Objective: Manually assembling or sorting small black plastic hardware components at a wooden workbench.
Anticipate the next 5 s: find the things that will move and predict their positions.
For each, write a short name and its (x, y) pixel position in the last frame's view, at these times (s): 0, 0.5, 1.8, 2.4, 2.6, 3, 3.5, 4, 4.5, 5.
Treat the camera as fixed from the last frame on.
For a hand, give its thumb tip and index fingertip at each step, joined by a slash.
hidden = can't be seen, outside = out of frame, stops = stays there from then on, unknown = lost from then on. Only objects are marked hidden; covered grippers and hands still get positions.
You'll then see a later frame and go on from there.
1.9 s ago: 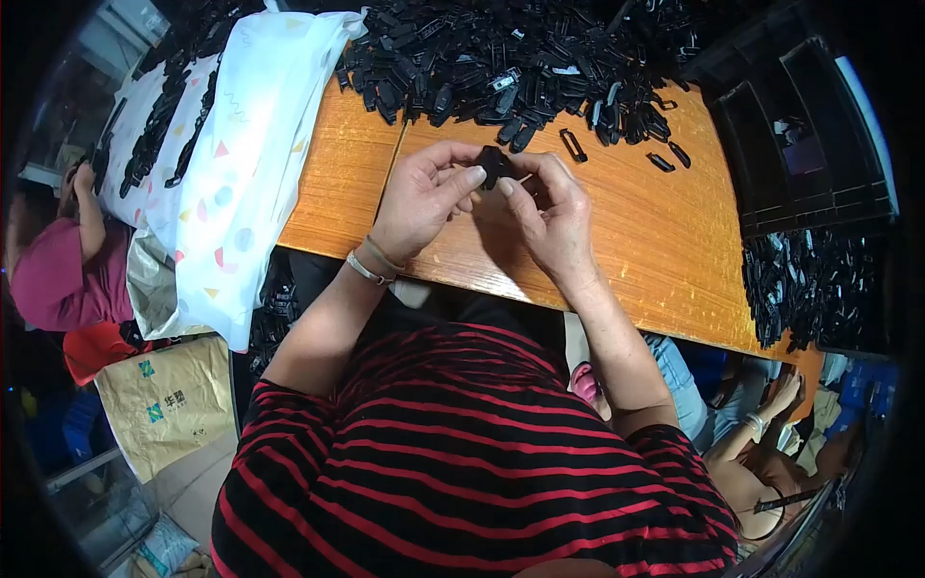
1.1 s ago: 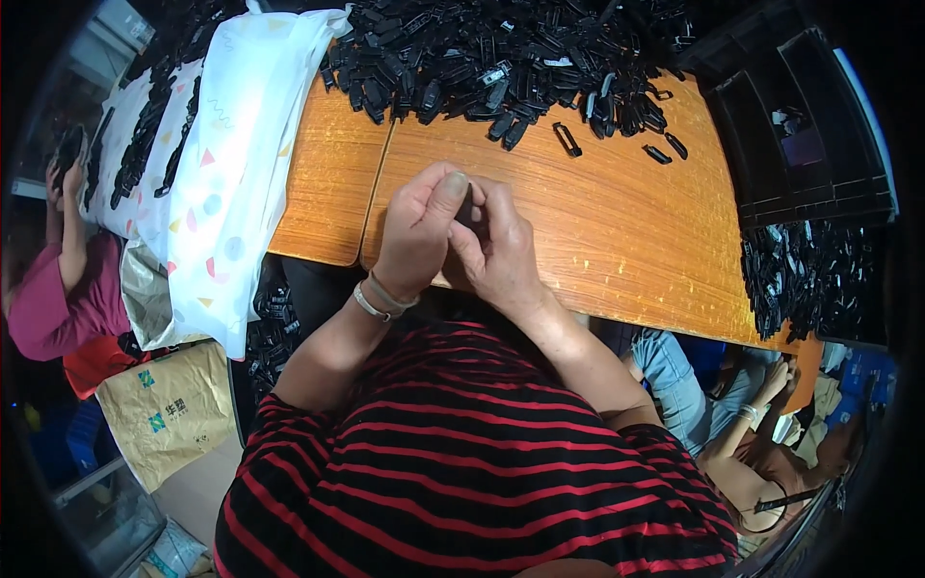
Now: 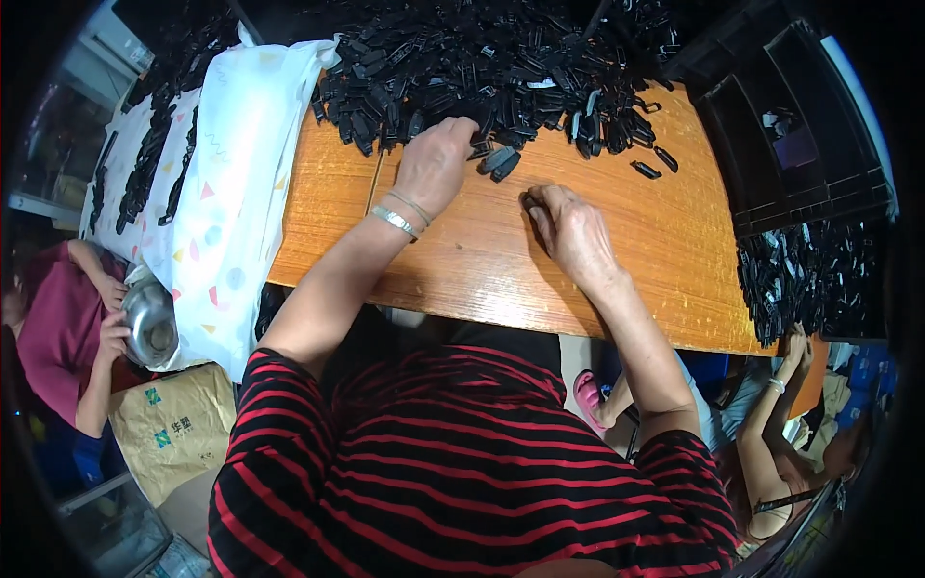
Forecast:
black plastic clip body: (477, 146) (463, 181) (485, 227) hidden hidden hidden hidden hidden hidden hidden
black plastic clip body: hidden hidden hidden hidden hidden hidden hidden (464, 227) (471, 233) (477, 241)
black plastic loop frame: hidden hidden hidden hidden hidden hidden hidden (563, 262) (546, 248) (496, 227)
left hand: (471, 150)/(473, 129) (459, 186)/(457, 169) (475, 214)/(484, 212) (291, 336)/(291, 334) (288, 341)/(285, 326) (436, 219)/(439, 198) (486, 209)/(503, 181) (443, 236)/(458, 208) (463, 234)/(472, 220) (471, 260)/(466, 245)
right hand: (539, 205)/(538, 193) (534, 225)/(544, 211) (469, 237)/(485, 212) (597, 78)/(602, 70) (592, 71)/(596, 61) (576, 103)/(588, 89) (557, 161)/(551, 137) (583, 252)/(579, 231) (558, 253)/(558, 239) (509, 241)/(508, 225)

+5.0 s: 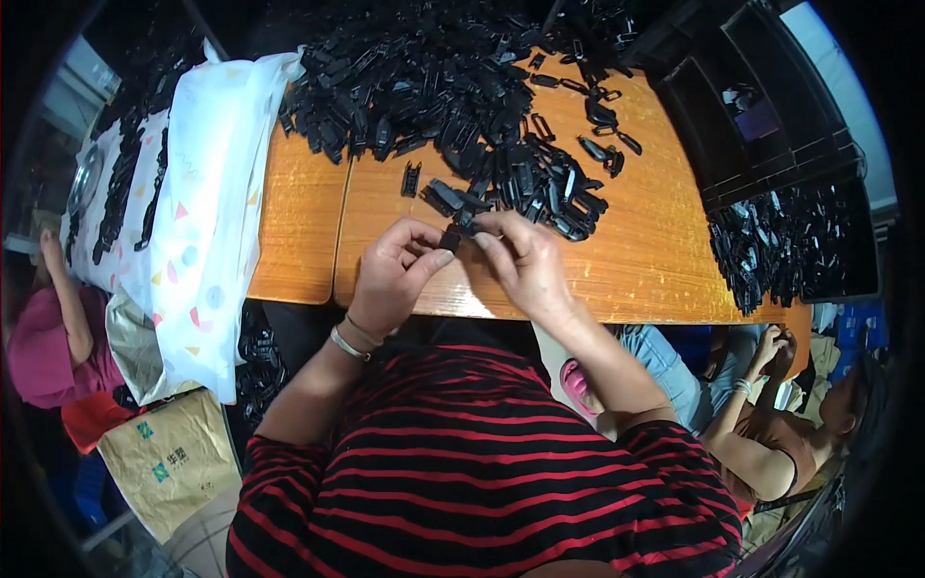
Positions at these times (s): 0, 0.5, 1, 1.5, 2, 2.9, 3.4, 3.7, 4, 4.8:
black plastic clip body: (451, 238) (456, 218) (447, 219) hidden hidden hidden hidden hidden hidden hidden
black plastic clip body: hidden hidden hidden hidden hidden (453, 206) (456, 208) (458, 213) (443, 234) (453, 269)
left hand: (447, 257)/(440, 243) (445, 229)/(448, 205) (441, 229)/(445, 206) (410, 233)/(427, 251) (295, 303)/(292, 283) (442, 216)/(450, 205) (446, 226)/(447, 199) (447, 228)/(449, 202) (443, 247)/(447, 222) (395, 273)/(412, 269)
right hand: (482, 235)/(480, 219) (463, 238)/(467, 210) (462, 236)/(461, 212) (408, 276)/(424, 241) (542, 221)/(532, 202) (461, 222)/(475, 216) (465, 229)/(475, 204) (463, 232)/(465, 205) (453, 249)/(455, 225) (399, 292)/(396, 259)

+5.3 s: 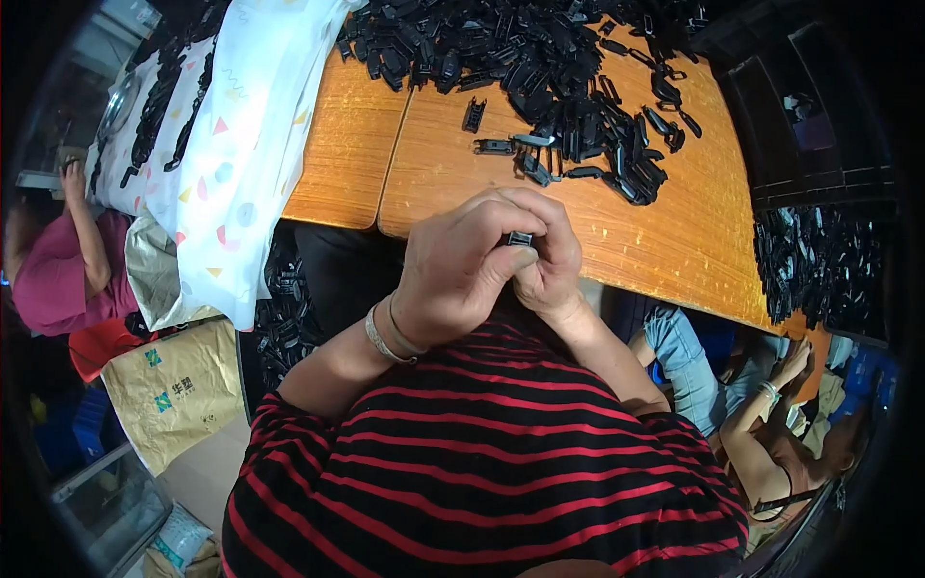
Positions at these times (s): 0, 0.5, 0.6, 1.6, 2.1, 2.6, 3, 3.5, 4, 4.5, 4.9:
black plastic clip body: (519, 238) (451, 222) (448, 206) (460, 206) hidden hidden hidden hidden hidden hidden hidden
black plastic clip body: (493, 146) (493, 146) (493, 146) (493, 146) (493, 146) (499, 148) (488, 124) (503, 146) (506, 144) (499, 153) (499, 182)
black plastic loop frame: hidden hidden hidden hidden hidden hidden (541, 108) (530, 154) (529, 151) (511, 163) hidden
left hand: (517, 237)/(531, 223) (453, 222)/(462, 203) (424, 182)/(434, 165) (441, 179)/(442, 153) (385, 222)/(382, 214) (492, 157)/(491, 139) (502, 142)/(487, 119) (512, 163)/(505, 135) (499, 154)/(504, 137) (497, 163)/(504, 143) (481, 168)/(495, 158)
right hand: (497, 255)/(505, 186) (465, 229)/(449, 202) (453, 222)/(453, 206) (442, 221)/(448, 199) (540, 143)/(542, 129) (556, 140)/(559, 109) (557, 128)/(553, 93) (519, 163)/(523, 135) (524, 160)/(531, 143) (506, 172)/(515, 153) (474, 195)/(486, 148)

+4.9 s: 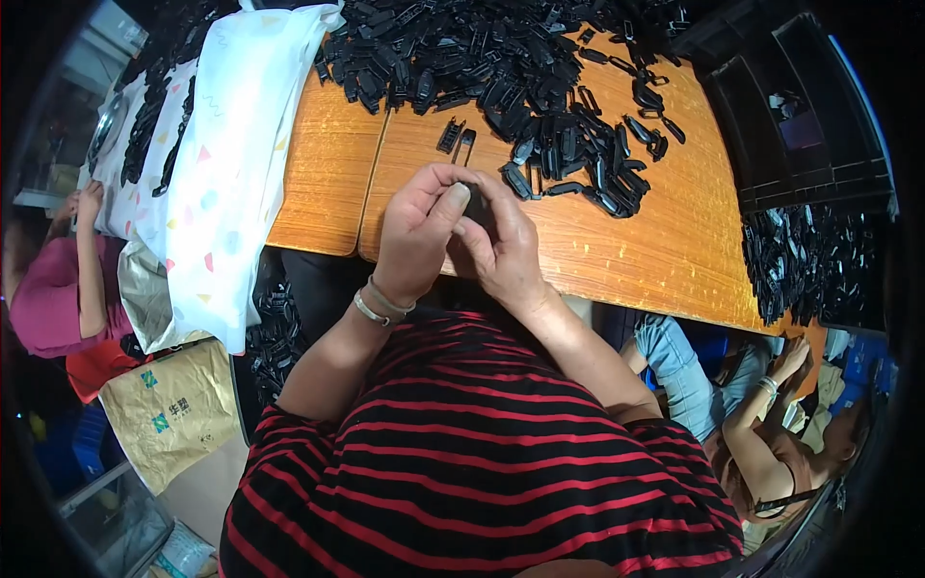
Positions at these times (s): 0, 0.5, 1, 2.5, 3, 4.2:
black plastic clip body: hidden hidden (523, 194) (478, 171) (481, 190) hidden
left hand: (459, 190)/(472, 179) (319, 262)/(317, 252) (517, 187)/(513, 174) (470, 183)/(471, 156) (474, 202)/(477, 170) (445, 148)/(441, 127)
right hand: (453, 216)/(463, 169) (488, 223)/(484, 197) (545, 182)/(533, 160) (497, 191)/(498, 165) (480, 209)/(495, 176) (570, 191)/(568, 177)

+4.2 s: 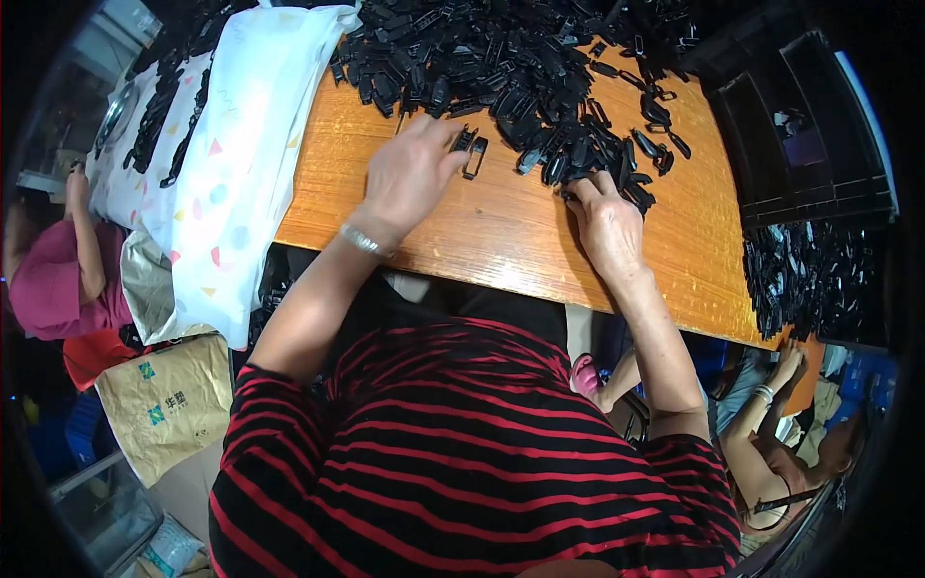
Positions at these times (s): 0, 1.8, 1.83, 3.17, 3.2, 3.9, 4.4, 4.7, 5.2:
black plastic clip body: (462, 142) (479, 157) (484, 160) (448, 223) (441, 226) hidden hidden hidden hidden
black plastic loop frame: (569, 194) (508, 168) (510, 166) hidden hidden hidden hidden hidden hidden
black plastic loop frame: (474, 158) (474, 158) (474, 158) (474, 158) (474, 158) (464, 180) (490, 200) (519, 166) (500, 169)
black plastic clip body: hidden hidden hidden hidden hidden hidden (471, 122) (482, 151) (486, 162)
left hand: (458, 155)/(454, 134) (466, 158)/(471, 141) (468, 159)/(475, 142) (440, 200)/(461, 206) (428, 203)/(448, 209) (469, 120)/(467, 102) (466, 129)/(465, 104) (479, 153)/(481, 138) (483, 174)/(485, 152)
right hand: (576, 202)/(575, 189) (506, 186)/(515, 173) (507, 185)/(516, 171) (430, 239)/(440, 189) (421, 245)/(429, 196) (478, 188)/(480, 174) (501, 208)/(502, 195) (516, 183)/(524, 166) (495, 184)/(504, 164)

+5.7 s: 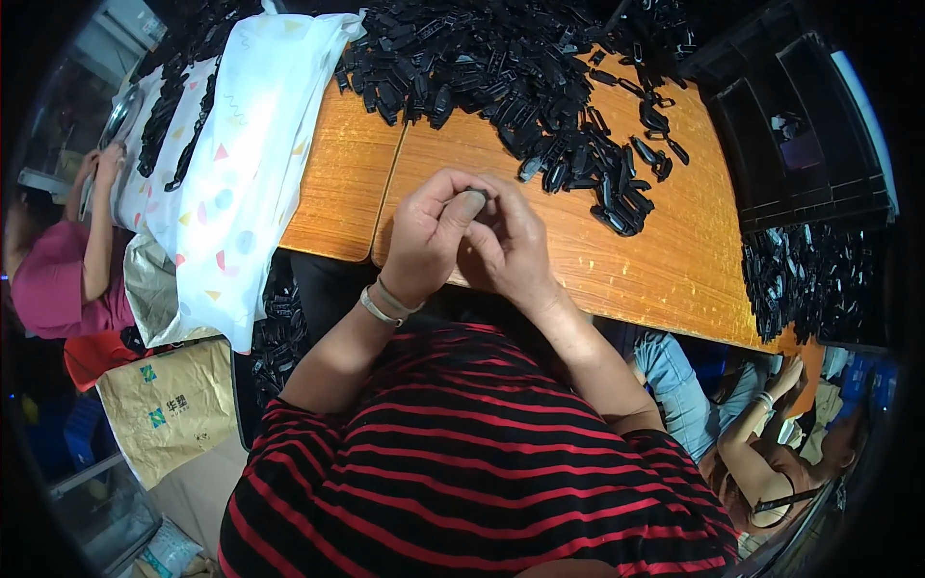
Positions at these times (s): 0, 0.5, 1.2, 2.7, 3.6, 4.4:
black plastic loop frame: hidden hidden (521, 192) (542, 220) (506, 228) hidden
left hand: (477, 194)/(489, 190) (306, 283)/(303, 269) (489, 161)/(503, 151) (493, 212)/(497, 193) (495, 232)/(500, 207) (328, 281)/(333, 283)
right hand: (459, 222)/(475, 178) (483, 239)/(488, 211) (535, 195)/(536, 179) (544, 233)/(555, 219) (497, 241)/(513, 216) (595, 247)/(609, 233)

